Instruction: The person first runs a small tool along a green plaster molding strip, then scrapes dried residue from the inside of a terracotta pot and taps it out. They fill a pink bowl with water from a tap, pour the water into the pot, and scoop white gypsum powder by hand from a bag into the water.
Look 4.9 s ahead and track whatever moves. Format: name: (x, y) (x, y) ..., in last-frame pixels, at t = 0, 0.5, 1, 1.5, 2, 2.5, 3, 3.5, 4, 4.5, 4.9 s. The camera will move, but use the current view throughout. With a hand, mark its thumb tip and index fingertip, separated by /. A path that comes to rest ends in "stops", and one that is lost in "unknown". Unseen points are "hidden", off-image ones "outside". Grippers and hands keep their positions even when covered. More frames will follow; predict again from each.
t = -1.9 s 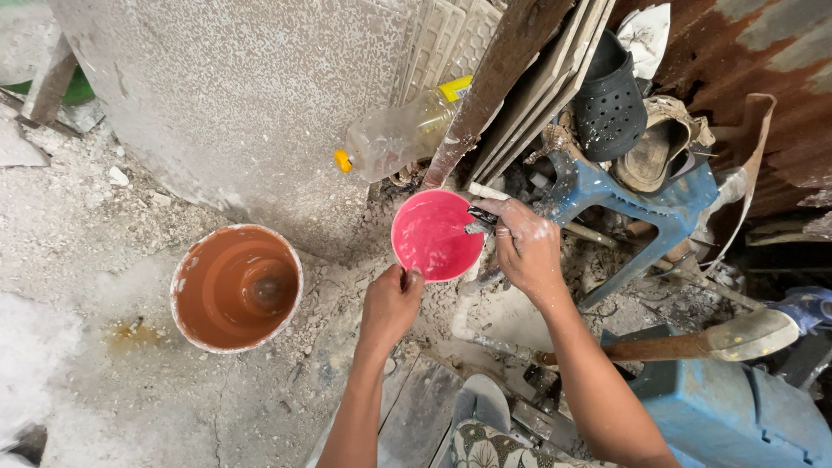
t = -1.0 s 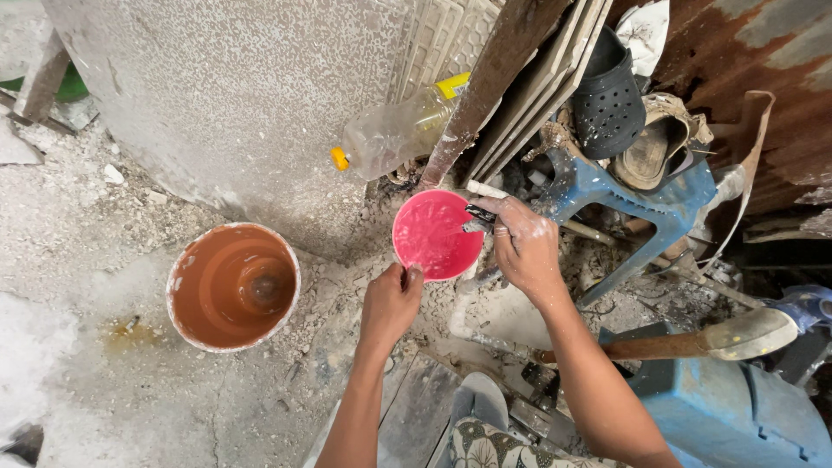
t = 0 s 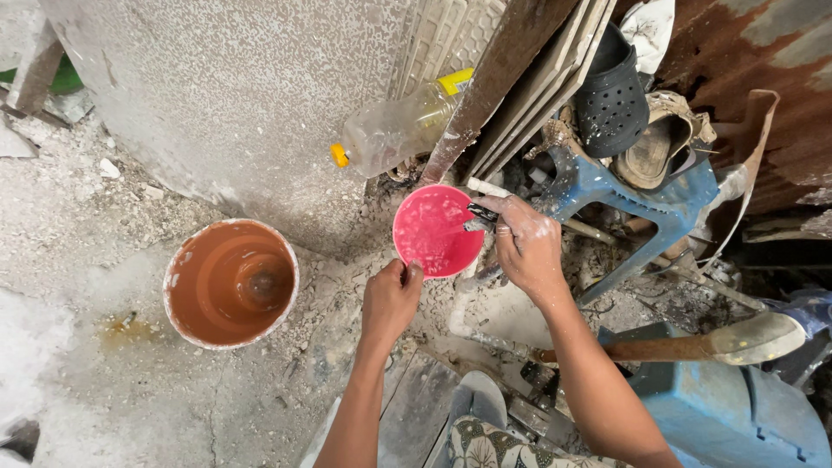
pink plastic dipper bowl: (438, 231) (437, 232) (432, 234) (430, 237) (430, 239) (430, 240) (427, 242) (424, 243) (424, 244) (420, 242) (367, 246)
left hand: (418, 267)/(409, 285) (417, 268)/(411, 286) (413, 268)/(406, 285) (411, 270)/(404, 289) (410, 270)/(403, 286) (410, 272)/(402, 289) (408, 273)/(400, 288) (405, 274)/(398, 292) (405, 275)/(397, 291) (401, 275)/(395, 293) (352, 285)/(349, 303)
right hand: (504, 219)/(480, 200) (503, 218)/(479, 201) (502, 219)/(478, 200) (502, 219)/(478, 201) (501, 220)/(477, 202) (500, 220)/(477, 203) (499, 217)/(475, 202) (498, 217)/(473, 202) (496, 218)/(473, 207) (509, 233)/(493, 253) (490, 268)/(484, 278)

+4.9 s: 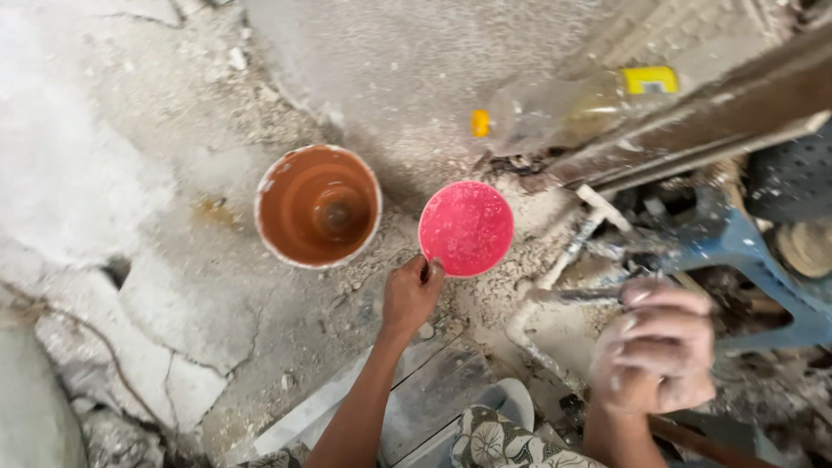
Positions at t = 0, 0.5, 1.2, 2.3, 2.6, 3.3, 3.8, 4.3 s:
pink plastic dipper bowl: (465, 229) (319, 237) (246, 269) (253, 213) (322, 186) (540, 242) (539, 231) (537, 231)
left hand: (438, 261)/(428, 277) (321, 280)/(318, 298) (265, 304)/(255, 321) (286, 260)/(266, 257) (350, 228)/(332, 228) (513, 284)/(496, 281) (511, 275)/(497, 274) (508, 274)/(495, 277)
right hand: (622, 321)/(608, 329) (370, 236)/(360, 237) (352, 238)/(338, 238) (394, 249)/(391, 238) (620, 300)/(608, 274) (605, 231)/(601, 214) (606, 238)/(604, 223) (607, 238)/(606, 223)

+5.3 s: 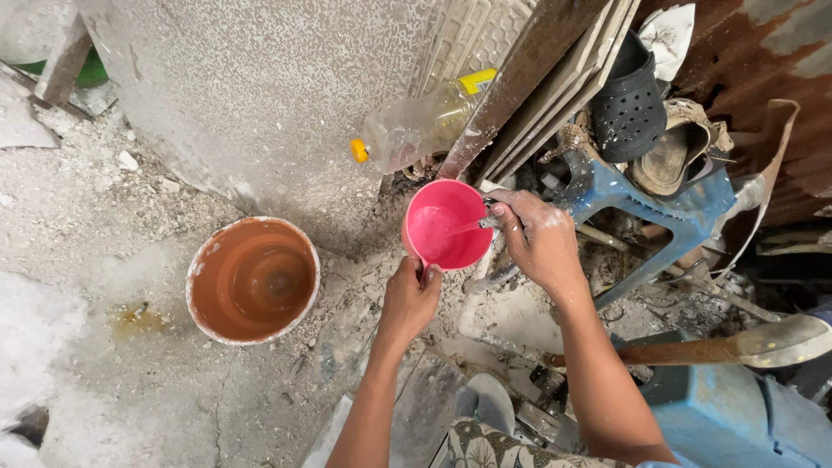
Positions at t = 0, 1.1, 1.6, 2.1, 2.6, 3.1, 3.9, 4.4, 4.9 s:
metal tap lever handle: (495, 204) (495, 205) (498, 206) (497, 207) (500, 209) (500, 208) (500, 209) stops
right hand: (496, 206)/(493, 195) (510, 200)/(501, 193) (519, 208)/(500, 195) (519, 212)/(498, 195) (520, 213)/(500, 197) (522, 215)/(501, 197) (520, 208)/(498, 196) (519, 216)/(495, 211) (532, 231)/(517, 242)

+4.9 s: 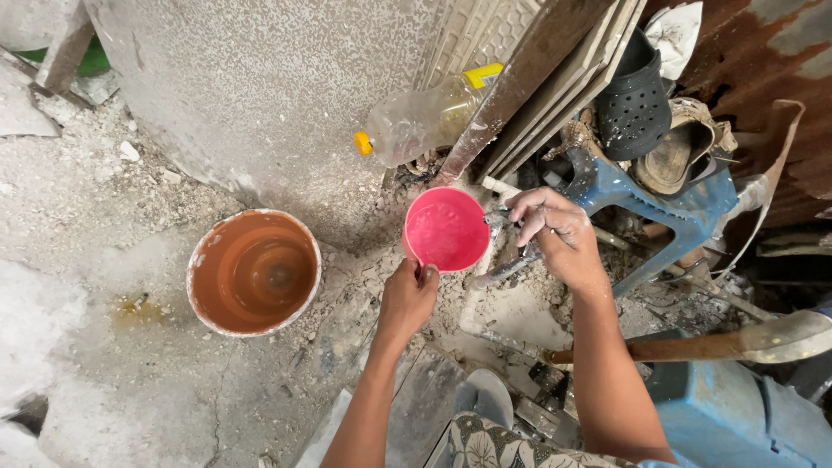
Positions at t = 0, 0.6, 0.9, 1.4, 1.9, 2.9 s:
pink plastic dipper bowl: (446, 230) (306, 240) (196, 290) (112, 314) (223, 277) outside
terracotta-colored pot: (254, 273) (254, 273) (254, 273) (250, 270) (290, 261) (371, 352)
left hand: (431, 268)/(424, 278) (307, 283)/(298, 290) (226, 328)/(206, 334) (163, 357)/(142, 370) (237, 340)/(221, 332) outside
right hand: (536, 229)/(521, 240) (386, 264)/(378, 274) (300, 275)/(328, 254) (291, 283)/(292, 284) (345, 280)/(342, 264) (471, 365)/(486, 322)

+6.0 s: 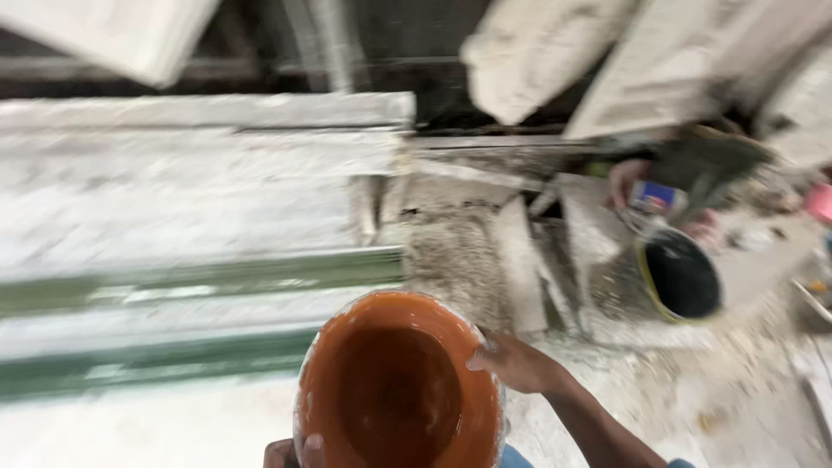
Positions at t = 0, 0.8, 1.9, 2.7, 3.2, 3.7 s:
terracotta-colored pot: (399, 393) outside outside outside outside outside
left hand: (317, 436)/(303, 449) outside outside unknown
right hand: (473, 362)/(474, 333) outside/(3, 412) outside outside outside outside

